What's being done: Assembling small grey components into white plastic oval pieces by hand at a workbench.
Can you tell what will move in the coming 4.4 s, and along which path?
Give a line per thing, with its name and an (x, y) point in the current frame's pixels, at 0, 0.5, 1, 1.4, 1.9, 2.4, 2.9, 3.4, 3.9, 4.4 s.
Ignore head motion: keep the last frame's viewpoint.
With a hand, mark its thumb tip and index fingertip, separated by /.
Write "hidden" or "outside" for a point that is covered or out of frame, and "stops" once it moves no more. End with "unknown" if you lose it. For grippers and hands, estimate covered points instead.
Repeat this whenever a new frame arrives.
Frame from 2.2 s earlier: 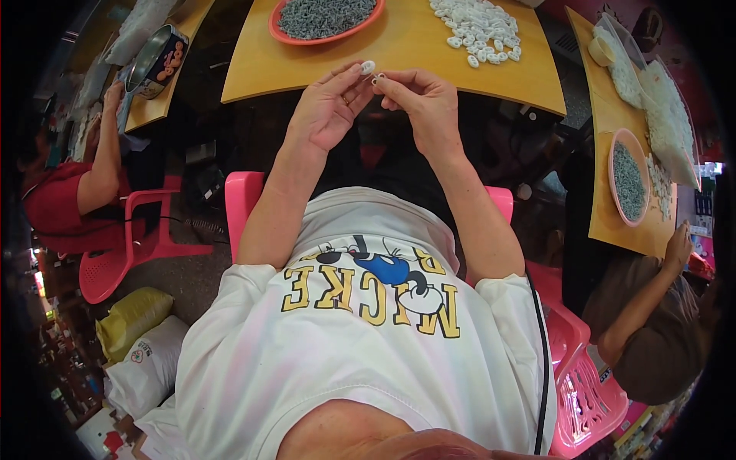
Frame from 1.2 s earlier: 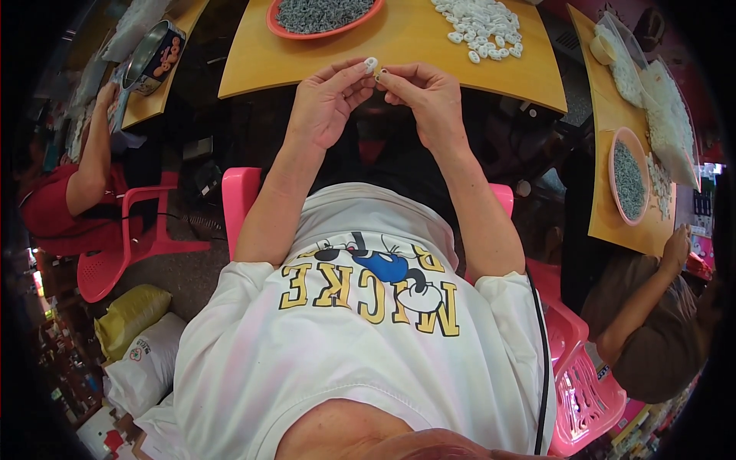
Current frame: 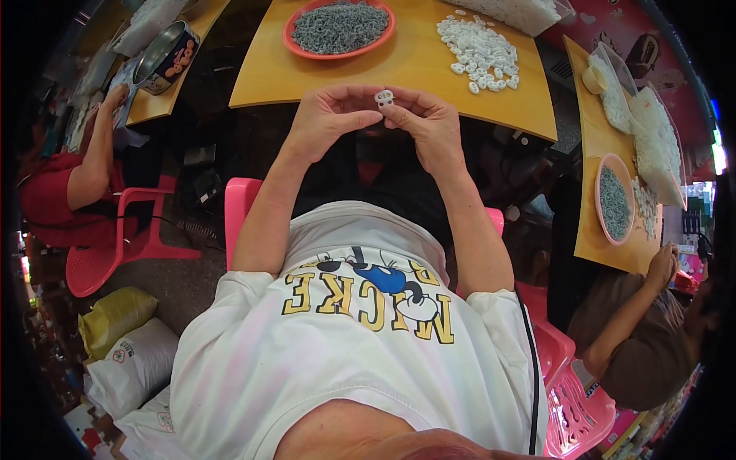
left hand: (379, 112)/(384, 92) (372, 112)/(378, 92) (376, 120)/(381, 91) (370, 111)/(375, 90) (367, 100)/(372, 90) (367, 102)/(373, 90) (371, 113)/(376, 91) (370, 113)/(373, 95) (365, 97)/(370, 86) outside
right hand: (389, 107)/(386, 91) (388, 114)/(383, 91) (389, 112)/(385, 93) (388, 111)/(384, 91) (389, 109)/(388, 87) (386, 109)/(381, 91) (387, 109)/(381, 91) (387, 115)/(382, 96) (414, 89)/(400, 77) (474, 74)/(453, 68)

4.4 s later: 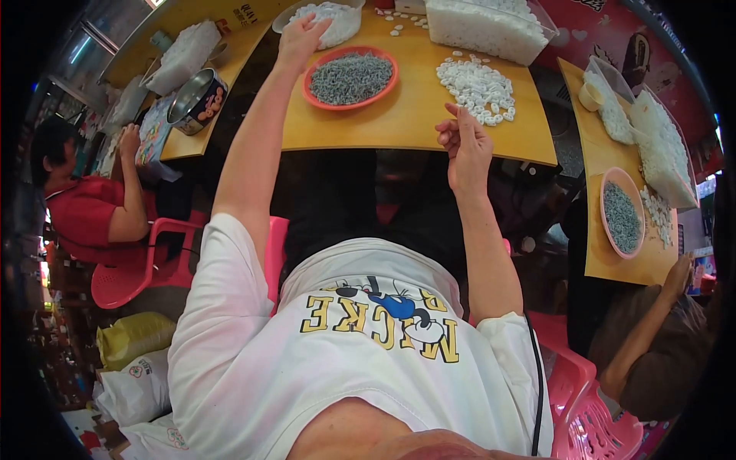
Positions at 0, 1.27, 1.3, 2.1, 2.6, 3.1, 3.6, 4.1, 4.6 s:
white oval piece with grey pins: hidden (514, 107) (511, 106) (465, 105) (436, 111) (409, 129) (406, 131) (411, 133) (414, 129)
left hand: (328, 27)/(321, 19) (448, 115)/(442, 108) (448, 115)/(442, 108) (445, 111)/(448, 101) (430, 112)/(433, 112) (405, 127)/(407, 131) (399, 131)/(400, 124) (405, 135)/(407, 131) (337, 94)/(334, 93)
right hand: (468, 111)/(450, 108) (527, 107)/(514, 102) (520, 105)/(508, 101) (475, 103)/(469, 102) (444, 113)/(438, 110) (414, 133)/(411, 126) (419, 131)/(416, 128) (415, 133)/(412, 133) (419, 128)/(416, 127)

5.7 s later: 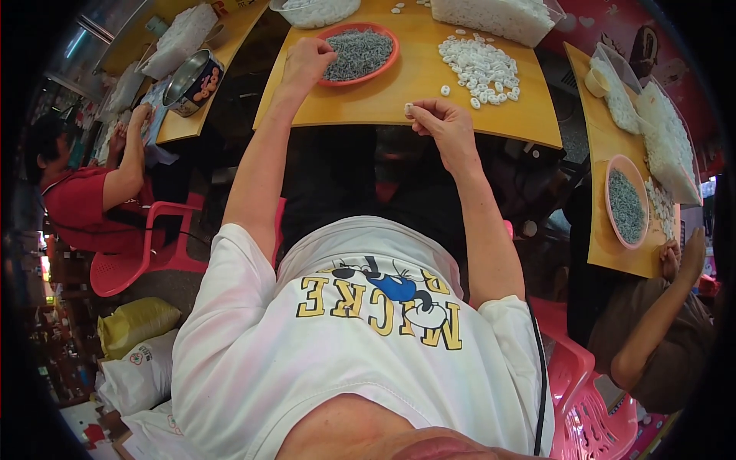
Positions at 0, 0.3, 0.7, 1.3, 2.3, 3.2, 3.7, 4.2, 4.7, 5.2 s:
white oval piece with grey pins: (408, 109) (408, 110) (405, 112) (403, 112) (384, 130) (382, 134) (386, 127) (477, 89) (423, 98) (399, 112)
white plastic oval piece: (445, 90) (445, 90) (445, 90) (445, 90) (445, 90) (445, 90) (445, 90) (423, 99) (398, 110) (376, 121)
small grey pin: hidden hidden (337, 54) (333, 47) (380, 128) (380, 133) (385, 129) hidden hidden hidden
left hand: (336, 56)/(331, 53) (339, 61)/(335, 60) (333, 52)/(336, 50) (331, 49)/(334, 46) (371, 128)/(374, 120) (373, 135)/(375, 123) (366, 124)/(371, 115) (447, 92)/(437, 77) (388, 104)/(399, 100) (369, 118)/(380, 112)
right hand: (413, 109)/(410, 108) (413, 110)/(409, 109) (409, 113)/(406, 112) (408, 113)/(406, 112) (392, 129)/(390, 127) (387, 132)/(388, 132) (392, 126)/(392, 125) (486, 85)/(487, 82) (432, 99)/(430, 92) (407, 113)/(404, 106)

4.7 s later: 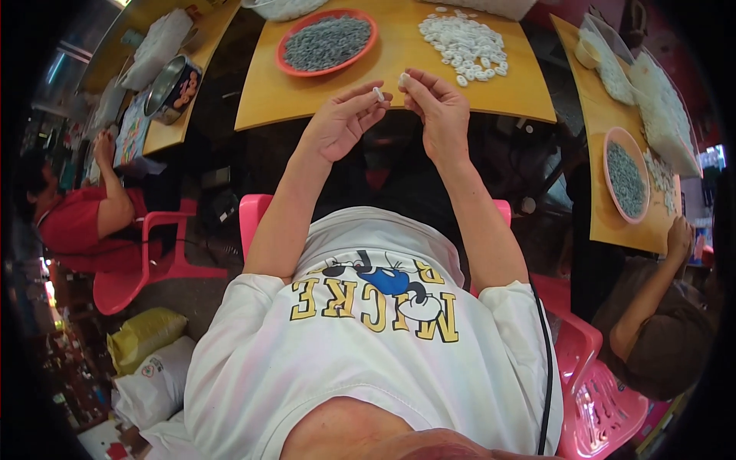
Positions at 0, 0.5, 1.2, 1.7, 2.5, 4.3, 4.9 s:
white oval piece with grey pins: (404, 79) (379, 96) (372, 110) stops
white plastic oval piece: (378, 94) (356, 108) (356, 103) (358, 104) stops
left hand: (368, 89)/(379, 84) (349, 106)/(360, 98) (347, 106)/(353, 99) (350, 108)/(355, 99) (359, 112)/(362, 97) (359, 125)/(360, 106) (353, 113)/(357, 96)
right hand: (413, 79)/(410, 73) (387, 96)/(383, 90) (379, 107)/(377, 104) unknown

